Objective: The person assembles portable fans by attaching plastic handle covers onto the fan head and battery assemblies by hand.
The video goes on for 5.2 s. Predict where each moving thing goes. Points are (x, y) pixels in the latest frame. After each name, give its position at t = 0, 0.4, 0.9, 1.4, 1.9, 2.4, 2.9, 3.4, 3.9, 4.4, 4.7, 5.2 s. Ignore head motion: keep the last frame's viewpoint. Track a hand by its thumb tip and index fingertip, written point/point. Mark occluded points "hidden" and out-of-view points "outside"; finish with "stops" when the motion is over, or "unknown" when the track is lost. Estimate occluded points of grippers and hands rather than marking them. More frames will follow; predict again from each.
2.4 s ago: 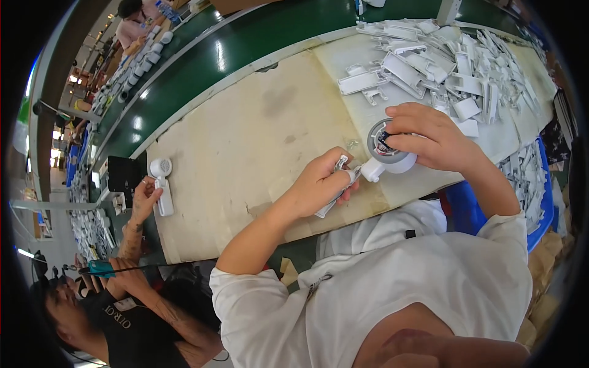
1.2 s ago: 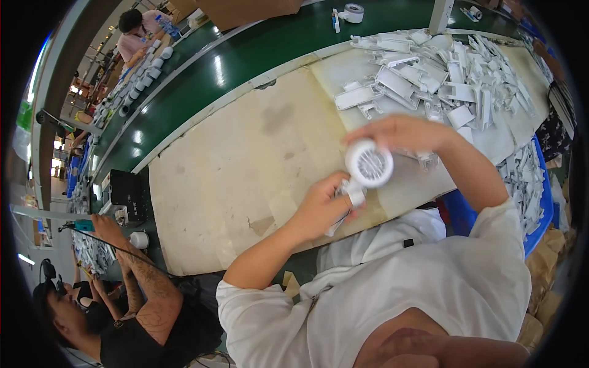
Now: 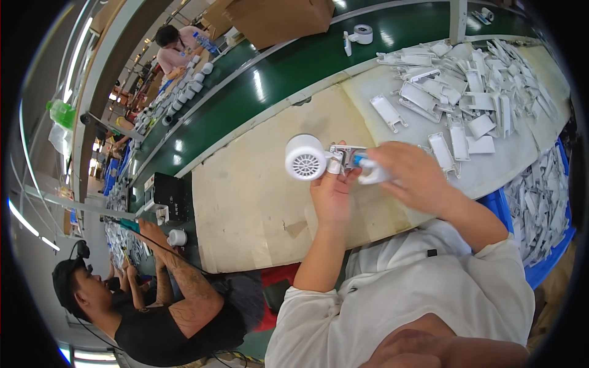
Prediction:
white portable fan assembly: (327, 161) (338, 166) (319, 171) (257, 180) (319, 186) (332, 174) (339, 177) (343, 175) (326, 172) (323, 168) (330, 174) (321, 171)
white plastic handle cover: (374, 173) (364, 167) (362, 178) (281, 196) (348, 184) (360, 176) (363, 172) (391, 189) (394, 161) (394, 161) (368, 177) (378, 163)
left hand: (333, 162)/(331, 147) (348, 167)/(338, 152) (334, 172)/(326, 155) (278, 180)/(269, 170) (336, 191)/(338, 165) (341, 175)/(339, 156) (349, 177)/(341, 156) (348, 178)/(343, 152) (336, 177)/(337, 152) (324, 169)/(332, 149) (335, 173)/(335, 151) (322, 167)/(328, 149)
right hand: (388, 181)/(374, 148) (366, 181)/(356, 147) (370, 183)/(377, 176) (363, 196)/(358, 173) (348, 207)/(347, 179) (353, 193)/(357, 173) (364, 188)/(355, 154) (382, 194)/(386, 169) (381, 183)/(379, 148) (386, 183)/(381, 142) (378, 183)/(363, 155) (379, 174)/(372, 141)

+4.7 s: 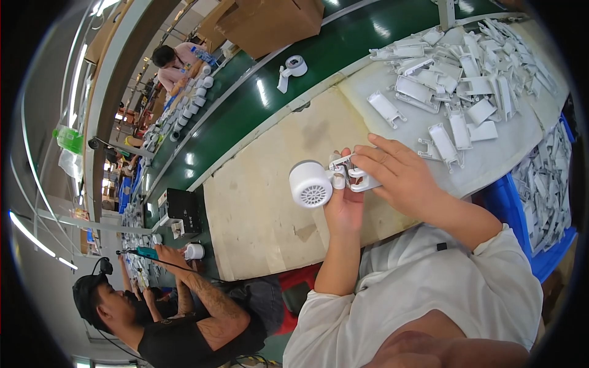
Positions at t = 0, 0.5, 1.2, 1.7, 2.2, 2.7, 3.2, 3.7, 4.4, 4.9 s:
white portable fan assembly: (332, 178) (323, 175) (339, 187) (349, 181) (372, 191) (370, 204) (366, 203) (360, 204) (360, 192) (331, 174)
white plastic handle cover: (365, 179) (372, 164) (354, 183) (395, 149) (399, 164) (407, 182) (395, 205) (393, 208) (366, 154) (349, 177)
left hand: (337, 176)/(335, 154) (324, 171)/(329, 153) (351, 186)/(336, 163) (356, 181)/(356, 170) (369, 204)/(369, 184) (374, 198)/(378, 192) (375, 203)/(374, 190) (377, 199)/(371, 186) (376, 191)/(376, 185) (342, 178)/(338, 163)
right hand: (380, 183)/(360, 157) (379, 173)/(368, 142) (369, 183)/(348, 162) (394, 172)/(382, 130) (412, 197)/(398, 156) (427, 171)/(424, 181) (426, 170)/(416, 173) (428, 176)/(410, 164) (394, 160)/(374, 131) (370, 185)/(353, 152)

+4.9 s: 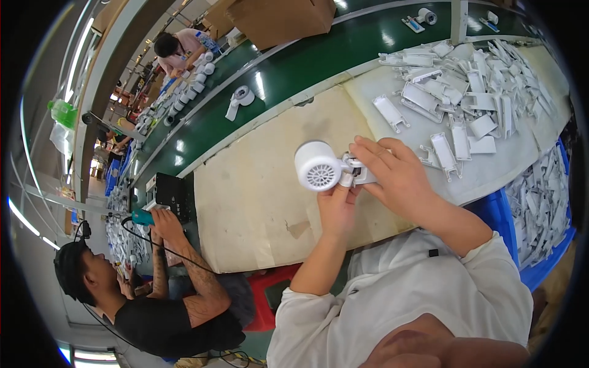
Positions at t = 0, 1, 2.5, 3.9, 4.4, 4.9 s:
white portable fan assembly: (341, 168) (318, 179) (204, 196) hidden hidden hidden
white portable fan assembly: (237, 101) (237, 101) (285, 112) (433, 191) (422, 187) (419, 185)
white plastic handle cover: (364, 172) (349, 190) (205, 212) hidden hidden hidden
left hand: (343, 176)/(340, 161) (324, 186)/(316, 169) (279, 119)/(278, 104) (398, 200)/(397, 189) (401, 197)/(396, 179) (404, 193)/(397, 184)
right hand: (371, 186)/(359, 151) (363, 210)/(374, 199) (374, 175)/(371, 132) (453, 173)/(441, 167) (447, 192)/(426, 141) (429, 177)/(406, 136)

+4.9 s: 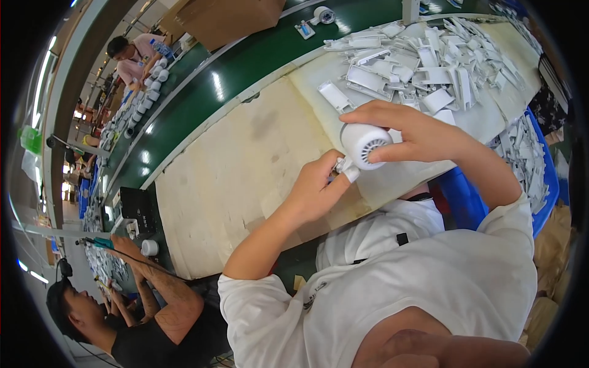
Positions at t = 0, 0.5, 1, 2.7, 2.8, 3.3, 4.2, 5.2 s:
white portable fan assembly: (350, 166) (297, 136) (274, 141) (262, 167) (268, 168) (254, 168) (255, 151) (187, 188)
white plastic handle cover: (336, 98) (330, 92) (334, 121) (298, 164) (300, 163) (298, 165) (299, 164) (191, 203)
left hand: (353, 177)/(347, 168) (289, 141)/(311, 132) (283, 144)/(287, 131) (270, 164)/(269, 150) (281, 165)/(278, 151) (270, 167)/(265, 151) (271, 166)/(270, 147) (183, 181)/(170, 175)
right hand: (376, 157)/(347, 118) (339, 102)/(339, 92) (344, 139)/(323, 112) (323, 178)/(299, 148) (317, 171)/(290, 148) (314, 169)/(324, 167) (309, 189)/(318, 172) (344, 178)/(339, 168)

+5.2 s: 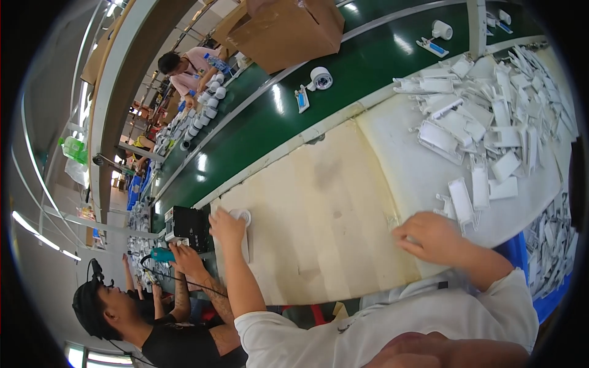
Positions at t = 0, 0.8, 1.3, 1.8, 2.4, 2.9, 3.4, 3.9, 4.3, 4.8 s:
white portable fan assembly: (312, 86) (307, 102) (407, 231) (420, 255) (426, 257) (424, 258) (419, 254) (379, 234) (342, 232) (328, 225)
white plastic handle cover: (246, 247) (235, 254) (235, 254) (235, 254) hidden hidden hidden hidden hidden hidden
white plastic handle cover: (461, 201) (461, 201) (461, 201) (461, 201) hidden hidden hidden (455, 183) (449, 196) (451, 198)
left hand: (238, 215)/(225, 208) (305, 102)/(308, 102) (377, 206)/(396, 194) (391, 230)/(405, 220) (411, 246)/(411, 234) (414, 254)/(414, 233) (410, 240)/(410, 230) (377, 216)/(389, 208) (345, 208)/(351, 192) (330, 208)/(332, 189)
right hand: (401, 247)/(398, 237) (406, 243)/(402, 230) (409, 236)/(437, 179) (442, 245)/(447, 206) (465, 227)/(456, 223) (451, 261)/(432, 224) (438, 239)/(420, 194) (461, 217)/(453, 187) (463, 216)/(447, 186) (455, 183)/(428, 174)

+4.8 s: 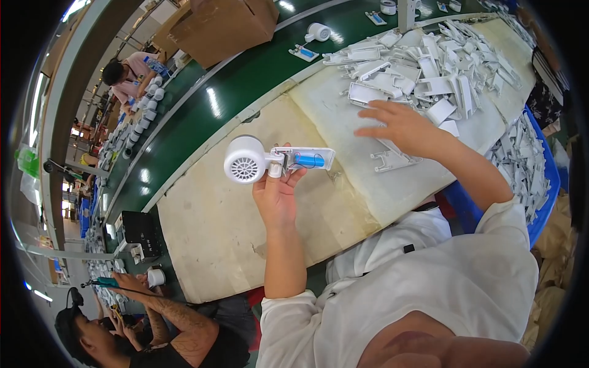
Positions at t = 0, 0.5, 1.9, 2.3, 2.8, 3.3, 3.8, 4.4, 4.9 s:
white portable fan assembly: (271, 160) (282, 160) (267, 176) (261, 175) (193, 211) (192, 228) (192, 228) (192, 228) hidden
white portable fan assembly: (310, 41) (310, 41) (310, 41) (310, 41) (310, 41) (310, 41) (263, 75) (354, 173) (371, 177)
white plastic handle cover: (391, 144) (388, 125) (303, 171) (304, 181) (234, 223) (193, 247) (193, 247) (193, 247) hidden
left hand: (273, 165)/(273, 149) (289, 164)/(292, 149) (280, 173)/(274, 161) (275, 179)/(267, 164) (200, 218)/(192, 213) (251, 89)/(245, 96) (268, 72)/(265, 73) (320, 154)/(336, 151) (354, 186)/(354, 179)
right hand: (393, 131)/(364, 124) (395, 133)/(389, 136) (319, 175)/(309, 144) (317, 189)/(327, 174) (338, 193)/(333, 177) (344, 207)/(338, 197) (347, 183)/(339, 167) (391, 184)/(367, 149) (410, 164)/(396, 154)

